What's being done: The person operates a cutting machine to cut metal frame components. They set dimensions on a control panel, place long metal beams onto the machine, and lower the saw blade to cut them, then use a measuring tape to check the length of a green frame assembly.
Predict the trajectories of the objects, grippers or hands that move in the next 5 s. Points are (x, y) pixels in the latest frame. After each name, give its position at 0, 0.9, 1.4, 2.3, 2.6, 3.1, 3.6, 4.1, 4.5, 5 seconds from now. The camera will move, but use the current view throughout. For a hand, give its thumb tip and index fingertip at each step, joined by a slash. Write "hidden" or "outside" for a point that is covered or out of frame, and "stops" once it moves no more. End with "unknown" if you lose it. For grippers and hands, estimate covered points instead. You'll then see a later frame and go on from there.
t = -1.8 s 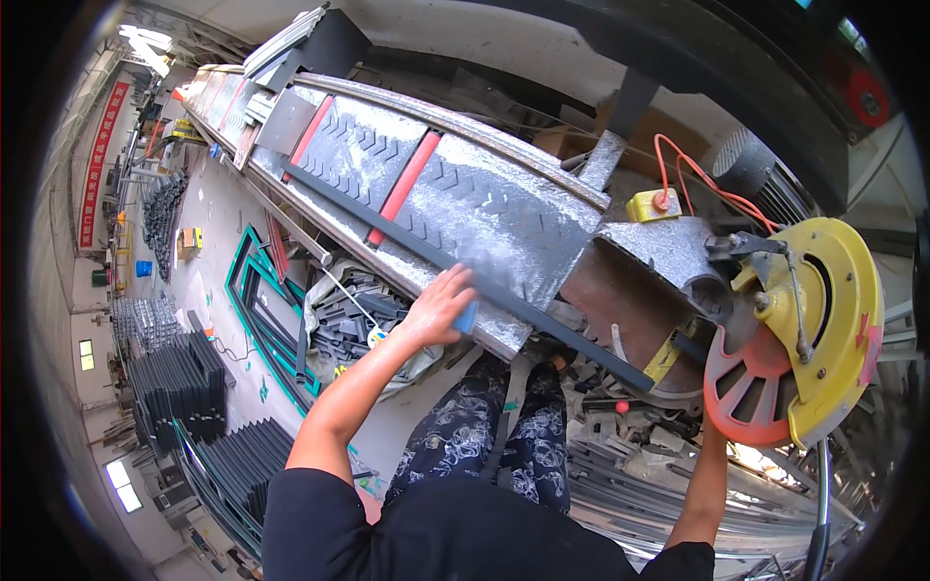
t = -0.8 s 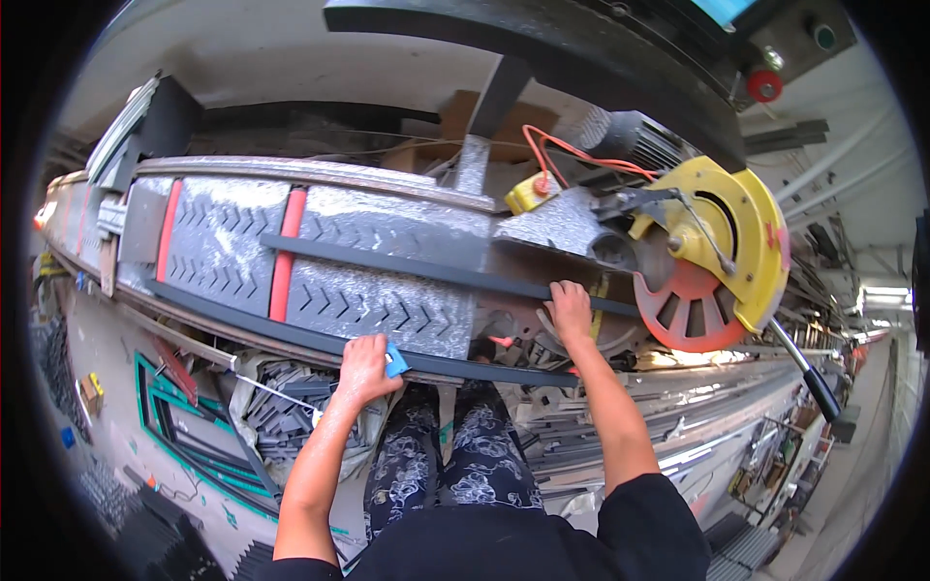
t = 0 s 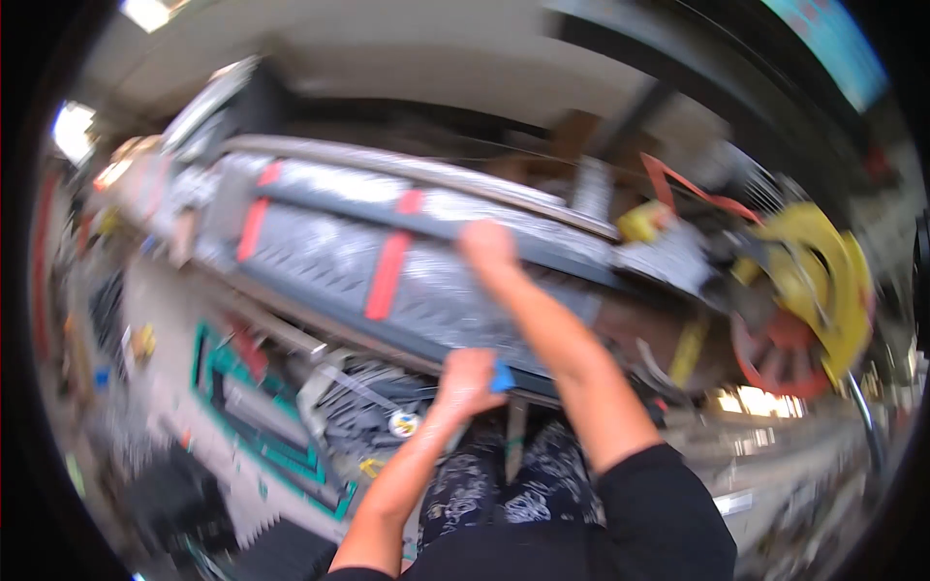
long dark gray metal beam: (414, 346) (406, 333) (425, 351) (443, 343) (449, 349) (466, 308) stops
long dark gray metal beam: (465, 235) (461, 238) (473, 232) (517, 266) (559, 364) (630, 484) outside (556, 552) (568, 525) (581, 519)
blue tape measure: (501, 378) (507, 367) (512, 363) (498, 361) (487, 358) (472, 362) (515, 437) (495, 503) (464, 504) (408, 456)
left hand: (497, 391)/(489, 367) (505, 383)/(497, 352) (511, 380)/(501, 344) (496, 377)/(487, 341) (490, 374)/(481, 340) (478, 375)/(466, 341) (516, 445)/(510, 418) (490, 514)/(499, 490) (467, 522)/(458, 492) (423, 467)/(399, 454)
right hand: (470, 243)/(474, 246) (547, 293)/(554, 280) (574, 290)/(579, 272) (533, 272)/(532, 266) (563, 385)/(572, 375) (559, 552)/(573, 551) outside (516, 540)/(518, 543) (488, 546)/(494, 548) (532, 529)/(535, 526)

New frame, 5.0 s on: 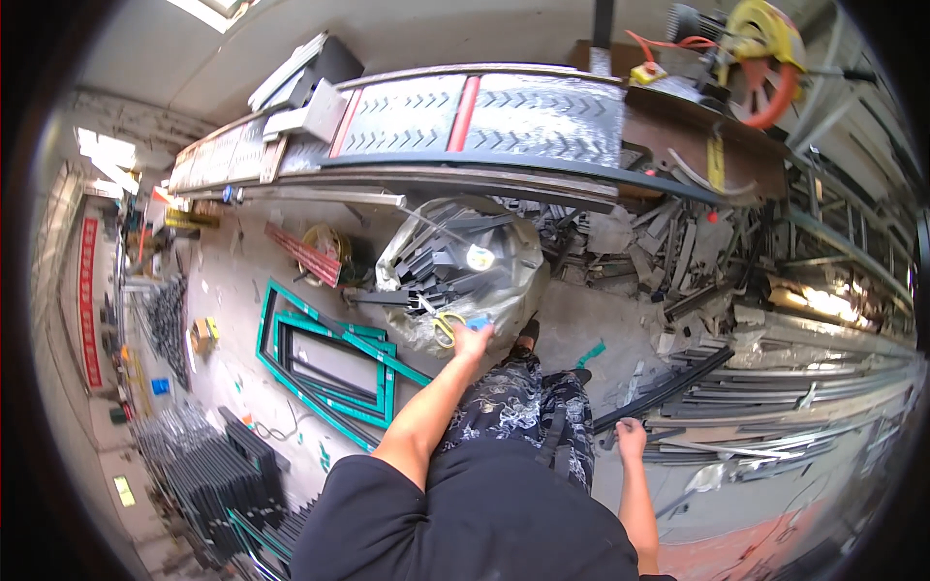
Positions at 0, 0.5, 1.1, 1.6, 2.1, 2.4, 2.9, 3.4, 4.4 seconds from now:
long dark gray metal beam: (400, 299) (400, 299) (417, 293) (505, 303) (519, 224) (535, 161) (549, 115) (574, 103) (574, 99)
blue tape measure: (477, 324) (468, 303) (449, 303) stops
left hand: (493, 328)/(468, 325) (409, 323)/(434, 317) (480, 273)/(511, 271) (546, 284)/(566, 288) (573, 231)/(581, 246) (566, 165)/(571, 178) (516, 116)/(516, 121) (567, 126)/(564, 103) (606, 133)/(604, 116)
right hand: (618, 424)/(620, 422) (597, 357)/(602, 350) (488, 293)/(488, 275) (705, 322)/(707, 301) (718, 360)/(721, 337) (715, 304)/(721, 280) (653, 170)/(659, 153) (637, 131)/(637, 133) (664, 133)/(663, 136)

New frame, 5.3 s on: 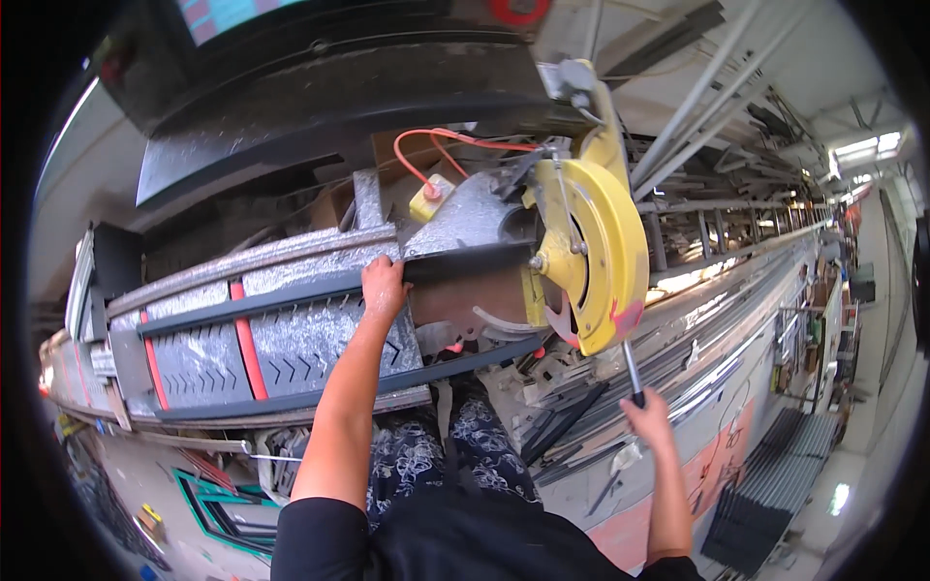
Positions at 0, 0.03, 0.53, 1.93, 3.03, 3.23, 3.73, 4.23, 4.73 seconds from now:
long dark gray metal beam: (371, 386) (371, 386) (371, 386) (371, 386) (312, 398) (316, 419) (340, 448) (390, 532) (348, 541)
long dark gray metal beam: (356, 282) (355, 280) (325, 289) (334, 335) (313, 377) (321, 396) (340, 417) (379, 506) (340, 520)
yellow chop saw head with orange guard and lever: (589, 254) (591, 256) (601, 253) (605, 187) (600, 192) stops
left hand: (409, 288)/(401, 271) (412, 287)/(404, 270) (415, 287)/(406, 272) (425, 338)/(413, 326) (366, 385)/(380, 386) (338, 389)/(356, 375) (365, 427)/(377, 406) (388, 490)/(397, 472) (338, 509)/(338, 497)
right hand: (628, 398)/(638, 401) (618, 402)/(627, 406) (602, 391)/(607, 394) (753, 267)/(771, 250) (484, 369)/(446, 338) (496, 399)/(460, 366) (540, 408)/(510, 382) (575, 454)/(527, 449) (443, 528)/(395, 499)

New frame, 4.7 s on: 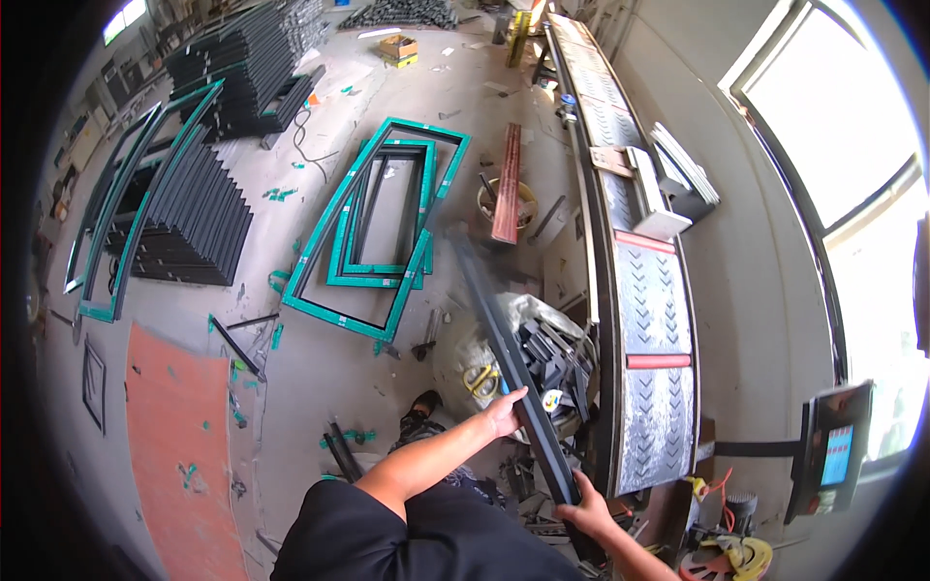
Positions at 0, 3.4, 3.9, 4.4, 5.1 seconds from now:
left hand: (526, 388)/(536, 392) (590, 489)/(585, 492) (590, 491)/(585, 493) (585, 486)/(581, 488) (539, 460)/(540, 449)

